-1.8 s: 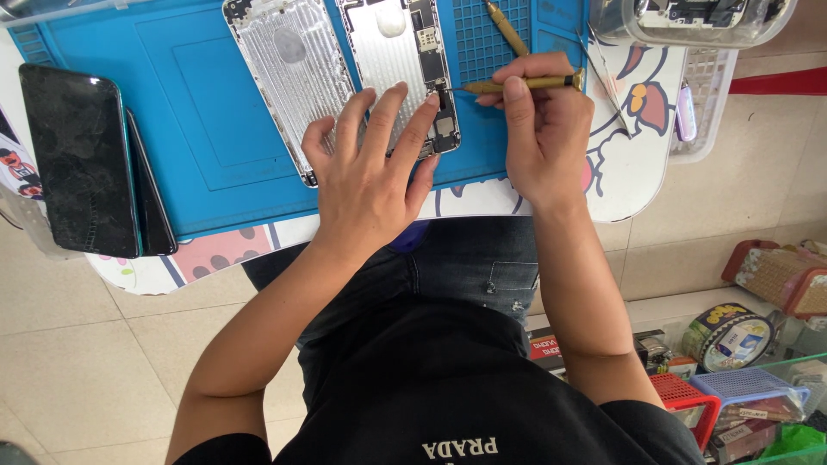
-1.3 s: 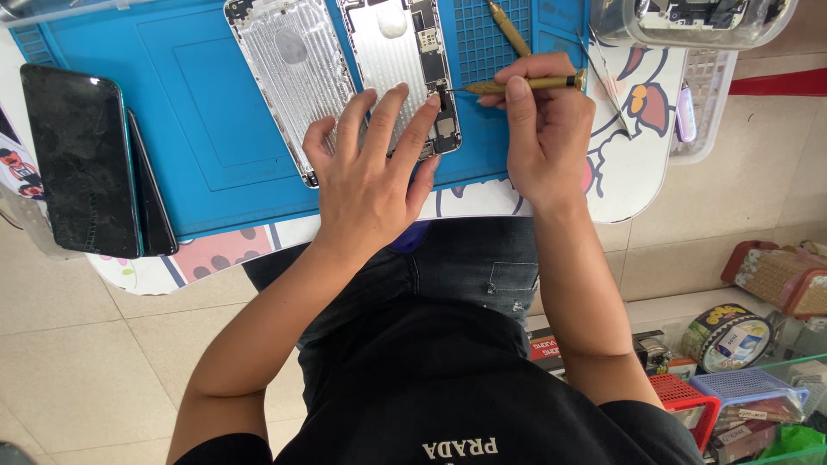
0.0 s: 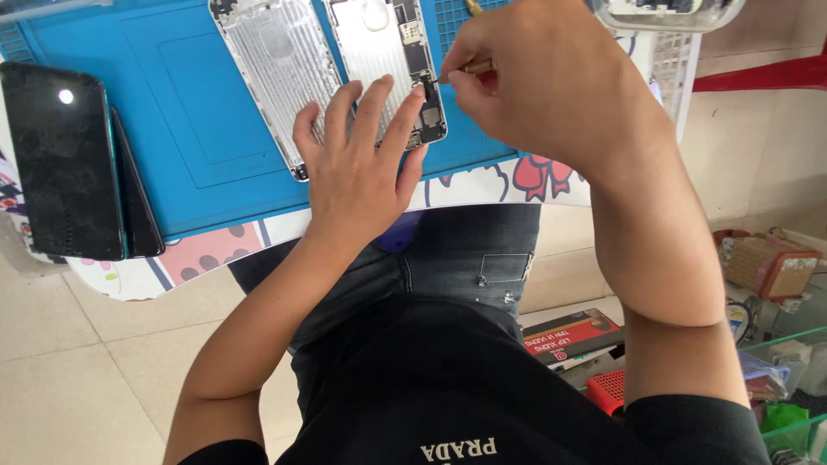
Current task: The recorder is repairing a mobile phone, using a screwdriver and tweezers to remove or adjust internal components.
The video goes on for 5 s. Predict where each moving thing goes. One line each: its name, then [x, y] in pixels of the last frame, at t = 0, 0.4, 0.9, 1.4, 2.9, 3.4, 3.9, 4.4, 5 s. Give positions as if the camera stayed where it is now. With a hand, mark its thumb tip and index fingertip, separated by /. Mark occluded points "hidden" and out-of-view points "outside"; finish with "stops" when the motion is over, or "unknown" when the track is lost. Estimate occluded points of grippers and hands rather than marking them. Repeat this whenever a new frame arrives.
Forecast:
gold precision screwdriver with gold cap: [481, 67] [481, 33] [495, 47] [441, 53] stops
curved silver tweezers: [587, 69] [587, 69] [587, 69] [590, 82] [494, 98] stops
right hand: [465, 71]/[457, 66] [463, 38]/[471, 30] [481, 41]/[482, 40] [572, 41]/[578, 42] [476, 96]/[475, 71] stops

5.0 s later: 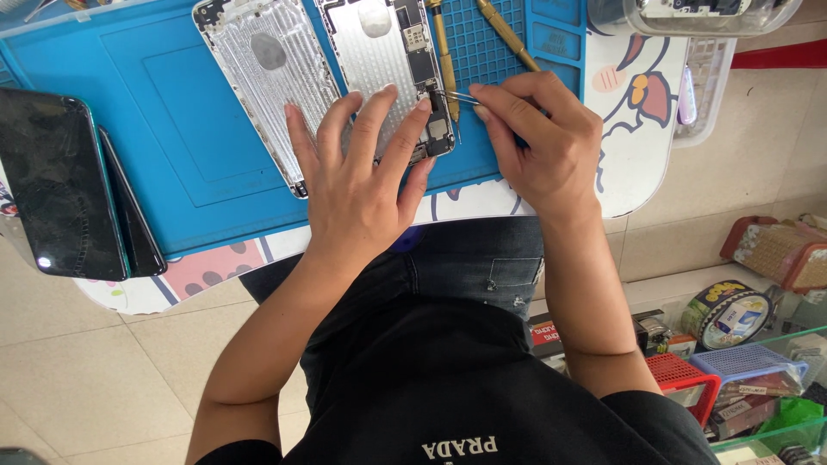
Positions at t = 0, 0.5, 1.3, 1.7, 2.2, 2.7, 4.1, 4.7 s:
curved silver tweezers: [499, 108] [498, 107] [500, 111] [502, 110] [505, 100] [505, 101] [509, 127] [507, 99]

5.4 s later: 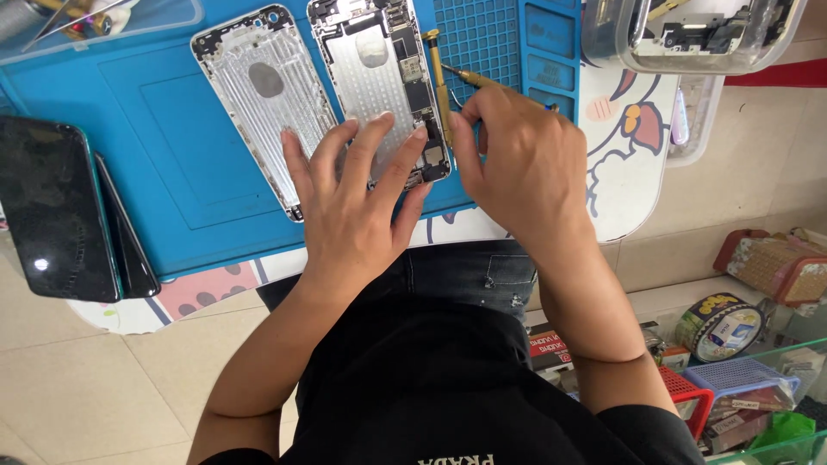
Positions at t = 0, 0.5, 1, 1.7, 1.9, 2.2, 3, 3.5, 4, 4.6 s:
gold precision screwdriver with gold cap: [441, 88] [443, 97] [526, 98] [499, 174] [505, 172] [498, 168] [501, 114] [500, 116] [501, 115] [481, 125]
curved silver tweezers: [483, 121] [492, 116] [501, 109] stops
right hand: [456, 116]/[475, 120] [449, 130]/[467, 118] [495, 114]/[507, 98] [482, 152]/[468, 135] [487, 153]/[471, 139] [481, 150]/[467, 133] [459, 111]/[465, 112] [459, 114]/[465, 116] [457, 114]/[463, 116] [443, 119]/[446, 115]

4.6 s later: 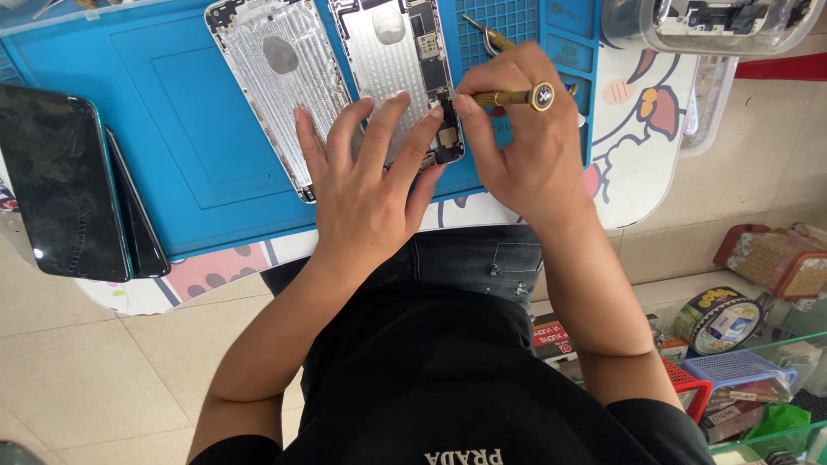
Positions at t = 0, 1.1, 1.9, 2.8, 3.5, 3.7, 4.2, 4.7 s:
gold precision screwdriver with gold cap: [504, 98] [456, 105] hidden [545, 102] [522, 122] stops
left hand: [446, 170]/[437, 115] [440, 169]/[434, 120] [439, 170]/[435, 121] [442, 171]/[427, 118] [432, 130]/[425, 119] [435, 133]/[429, 118] [443, 135]/[432, 115] [444, 129]/[431, 116]
right hand: [462, 94]/[466, 89] [491, 105]/[488, 84] [480, 91]/[479, 78] [531, 99]/[544, 90] [501, 113]/[515, 113] [501, 114]/[515, 114] [500, 114]/[513, 112] [503, 114]/[518, 121]

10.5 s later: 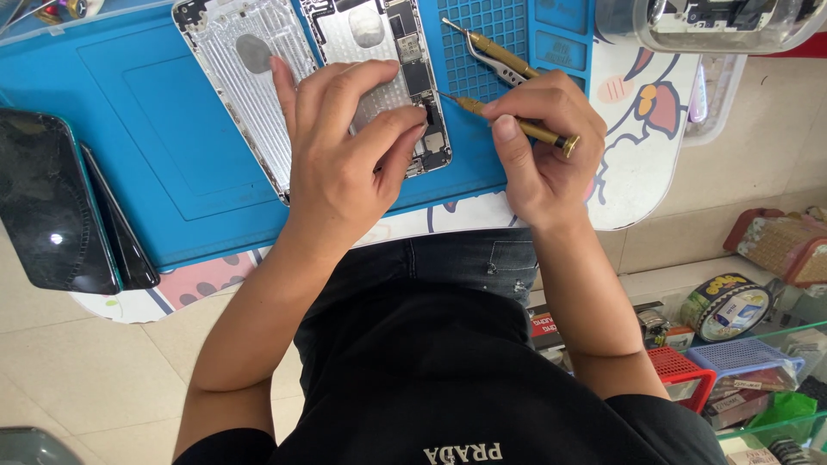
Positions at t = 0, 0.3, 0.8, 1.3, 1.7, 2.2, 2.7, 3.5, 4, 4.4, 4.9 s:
gold precision screwdriver with gold cap: [512, 121] [521, 122] [491, 154] [489, 163] [499, 161] [493, 159] [492, 159] [489, 162] [496, 165] [512, 133] hidden
left hand: [418, 133]/[418, 120] [413, 138]/[421, 122] [416, 158]/[415, 134] stops
right hand: [498, 115]/[499, 111] [517, 109]/[510, 109] [476, 143]/[483, 134] [477, 154]/[478, 136] [487, 148]/[488, 136] [479, 150]/[482, 135] [481, 146]/[481, 133] [472, 154]/[480, 136] [481, 153]/[486, 137] [490, 139]/[489, 117] [467, 119]/[461, 109]

